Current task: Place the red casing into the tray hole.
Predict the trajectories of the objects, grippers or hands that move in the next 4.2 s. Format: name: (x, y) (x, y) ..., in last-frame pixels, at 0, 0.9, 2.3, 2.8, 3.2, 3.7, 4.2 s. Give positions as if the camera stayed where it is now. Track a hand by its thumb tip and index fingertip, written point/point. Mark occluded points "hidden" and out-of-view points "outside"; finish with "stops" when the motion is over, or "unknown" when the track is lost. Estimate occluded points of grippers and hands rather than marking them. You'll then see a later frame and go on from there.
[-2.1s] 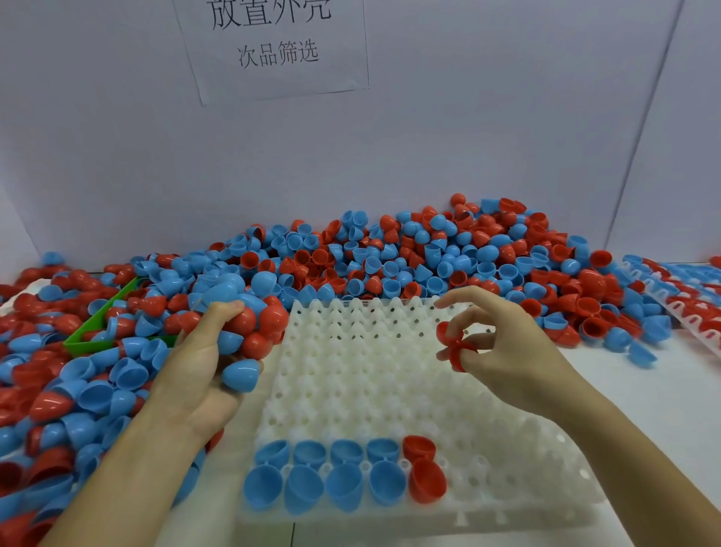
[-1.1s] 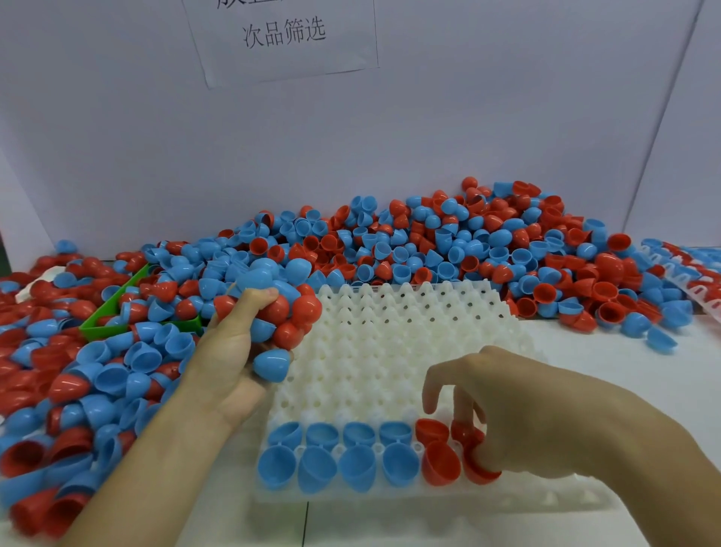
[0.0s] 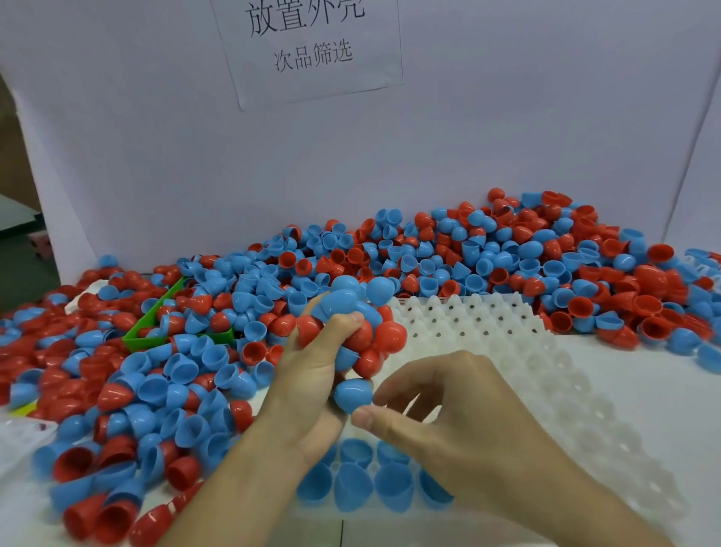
bunch of red and blue casings: (349, 329) (326, 321) (345, 320) (352, 320) (332, 320) (319, 322) (321, 327)
blue casing: (353, 395) (409, 88) hidden hidden hidden hidden hidden
red casing: hidden hidden (386, 318) (401, 313) (446, 285) (514, 327) (592, 481)
red casing: hidden hidden (369, 350) (382, 351) (366, 340) (354, 337) (357, 342)
left hand: (371, 319)/(368, 316) (341, 317)/(339, 306) (360, 315)/(365, 308) (352, 319)/(371, 307) (338, 313)/(349, 305) (326, 310)/(333, 304) (329, 312)/(338, 304)
right hand: (351, 413)/(369, 414) (415, 136)/(428, 135) (393, 330)/(383, 315) (402, 302)/(389, 306) (449, 283)/(431, 275) (506, 325)/(502, 336) (544, 452)/(542, 426)

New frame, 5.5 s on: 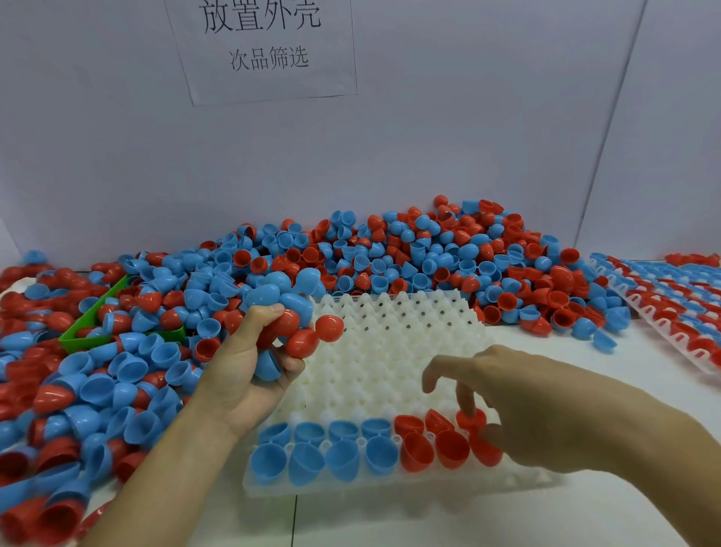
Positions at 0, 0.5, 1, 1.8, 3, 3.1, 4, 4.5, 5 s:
bunch of red and blue casings: (283, 319) (280, 318) (279, 317) (273, 319) (263, 320) (264, 321) (267, 321) stops
red casing: (315, 336) (312, 333) (311, 333) (300, 336) (494, 366) (506, 379) (506, 402) (514, 439) (512, 435)
left hand: (287, 305)/(297, 294) (286, 306)/(299, 299) (286, 305)/(296, 299) (286, 305)/(296, 310) (277, 305)/(288, 294) (279, 305)/(287, 296) (281, 309)/(291, 294) (287, 309)/(295, 297) (289, 309)/(302, 299)
right hand: (469, 411)/(414, 362) (457, 424)/(413, 382) (465, 437)/(446, 409) (310, 333)/(302, 354) (486, 363)/(481, 359) (503, 377)/(487, 370) (498, 398)/(486, 382) (496, 437)/(479, 424) (487, 386)/(469, 373)

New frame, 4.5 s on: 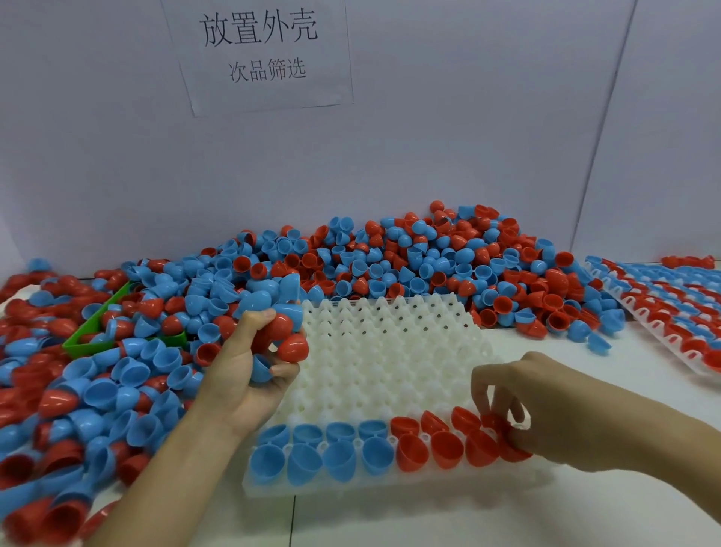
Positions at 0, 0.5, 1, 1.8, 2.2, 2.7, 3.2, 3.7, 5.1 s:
bunch of red and blue casings: (268, 325) (270, 325) (271, 327) (268, 328) (269, 331) (256, 319) (256, 316) (264, 322) (266, 329)
blue casing: hidden hidden (256, 293) (265, 293) (256, 297) (244, 286) (237, 282) (247, 284) (271, 259)
red casing: (286, 338) (289, 338) (288, 342) (286, 341) (288, 345) (273, 333) (271, 329) (281, 336) (287, 342)
left hand: (284, 313)/(293, 301) (286, 314)/(299, 303) (286, 315)/(301, 304) (284, 315)/(295, 309) (289, 317)/(298, 315) (262, 300)/(278, 297) (260, 301)/(275, 301) (275, 306)/(281, 311) (282, 312)/(289, 307)
right hand: (489, 438)/(471, 425) (479, 387)/(461, 374) (303, 296)/(292, 288) (309, 311)/(305, 296) (283, 319)/(286, 288) (285, 308)/(280, 276) (286, 293)/(300, 275) (277, 299)/(271, 278) (307, 245)/(303, 249)

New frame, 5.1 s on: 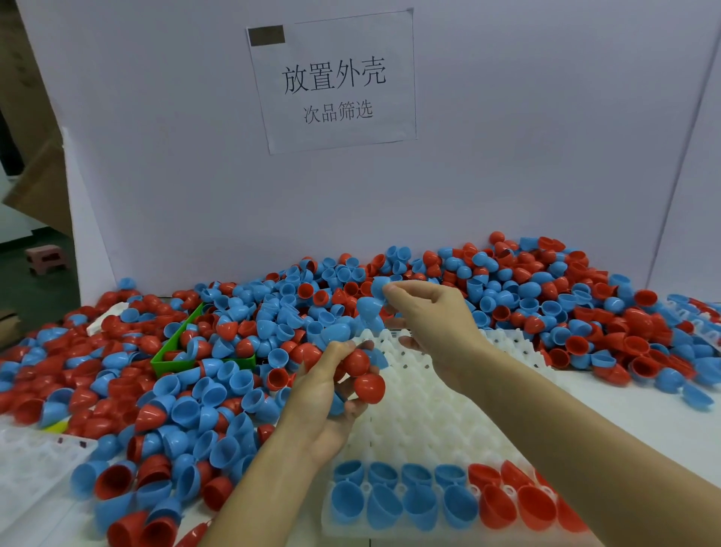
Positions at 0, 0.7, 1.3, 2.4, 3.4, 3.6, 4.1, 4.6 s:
bunch of red and blue casings: (344, 361) (329, 356) (324, 354) (331, 356) (337, 357) (339, 358) (340, 361) (346, 359)
blue casing: (375, 301) (550, 307) (648, 489) (641, 491) stops
red casing: (364, 376) (345, 369) (338, 369) (348, 371) (353, 372) (355, 372) (357, 374) (364, 376)
left hand: (361, 345)/(364, 340) (347, 341)/(349, 337) (331, 332)/(337, 332) (344, 339)/(346, 331) (346, 340)/(359, 335) (356, 342)/(360, 332) (356, 346)/(353, 333) (365, 346)/(371, 341)
right hand: (384, 280)/(379, 283) (545, 319)/(536, 302) (626, 485)/(598, 462) (580, 481)/(557, 467) (584, 495)/(556, 456) (581, 487)/(559, 462) (588, 496)/(561, 464) (407, 369)/(383, 367)

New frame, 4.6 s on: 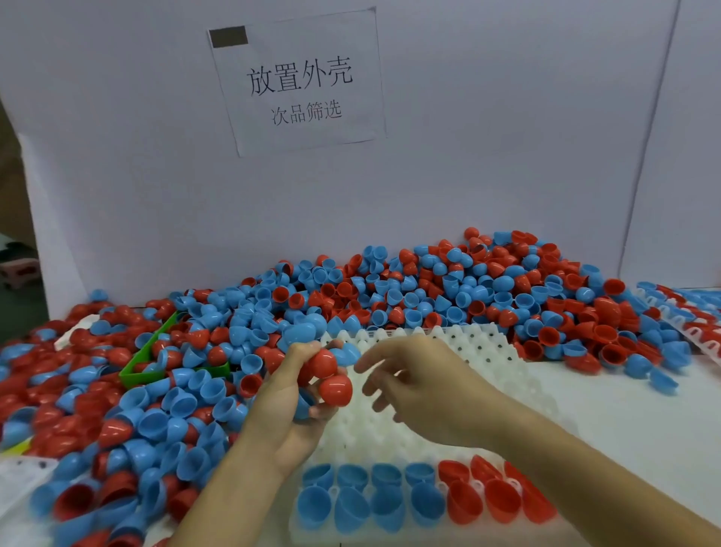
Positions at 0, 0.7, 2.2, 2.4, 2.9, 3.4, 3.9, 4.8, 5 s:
bunch of red and blue casings: (312, 362) (293, 359) (284, 360) (286, 359) (281, 358) (290, 356) (283, 354) (298, 359) (300, 356)
red casing: (330, 378) (320, 365) (320, 438) stops
blue casing: hidden hidden (307, 353) (315, 352) (326, 356) (328, 346) (349, 398) (349, 436) (349, 436)
blue casing: hidden hidden hidden hidden hidden hidden hidden (315, 338) (330, 334)
left hand: (330, 348)/(338, 343) (315, 337)/(325, 340) (298, 337)/(307, 334) (304, 337)/(314, 335) (304, 338)/(314, 335) (318, 349)/(321, 350) (307, 346)/(309, 349) (331, 351)/(339, 351) (330, 352)/(341, 349)
right hand: (374, 368)/(351, 368) (316, 363)/(306, 361) (321, 358)/(326, 369) (324, 361)/(331, 340) (335, 354)/(333, 362) (340, 349)/(337, 346) (349, 396)/(343, 389) (318, 327)/(302, 314) (343, 312)/(330, 311)

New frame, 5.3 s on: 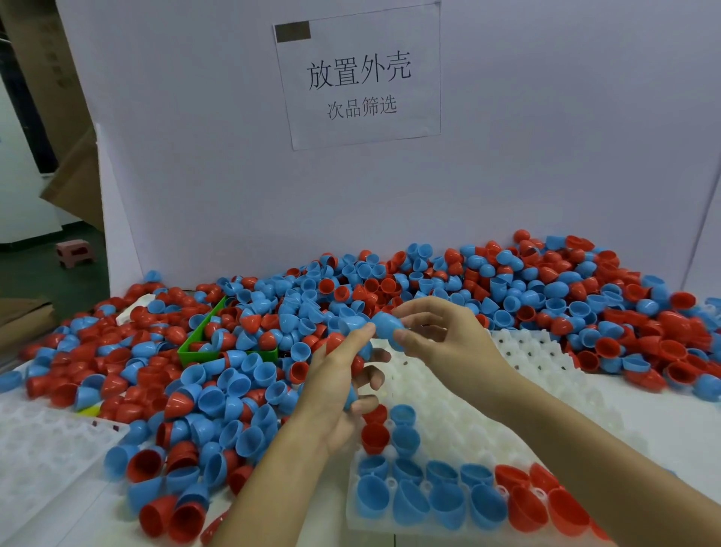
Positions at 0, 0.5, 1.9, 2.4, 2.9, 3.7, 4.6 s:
bunch of red and blue casings: (350, 345) (348, 342) (376, 352) (346, 343) (351, 348) (364, 359) hidden
blue casing: (391, 330) (383, 337) (435, 433) stops
blue casing: hidden hidden (398, 337) (390, 342) (437, 368) (465, 435) (466, 437)
red casing: (341, 348) (342, 344) (374, 349) (342, 334) (349, 339) (366, 347) (412, 355)
left hand: (379, 323)/(387, 331) (379, 330)/(381, 333) (405, 347)/(414, 353) (371, 320)/(380, 343) (375, 327)/(392, 349) (387, 343)/(383, 354) (445, 390)/(414, 356)
right hand: (393, 328)/(390, 313) (391, 323)/(388, 314) (393, 331)/(381, 328) (415, 335)/(402, 326) (435, 361)/(425, 355) (458, 426)/(445, 413) (403, 350)/(401, 347)

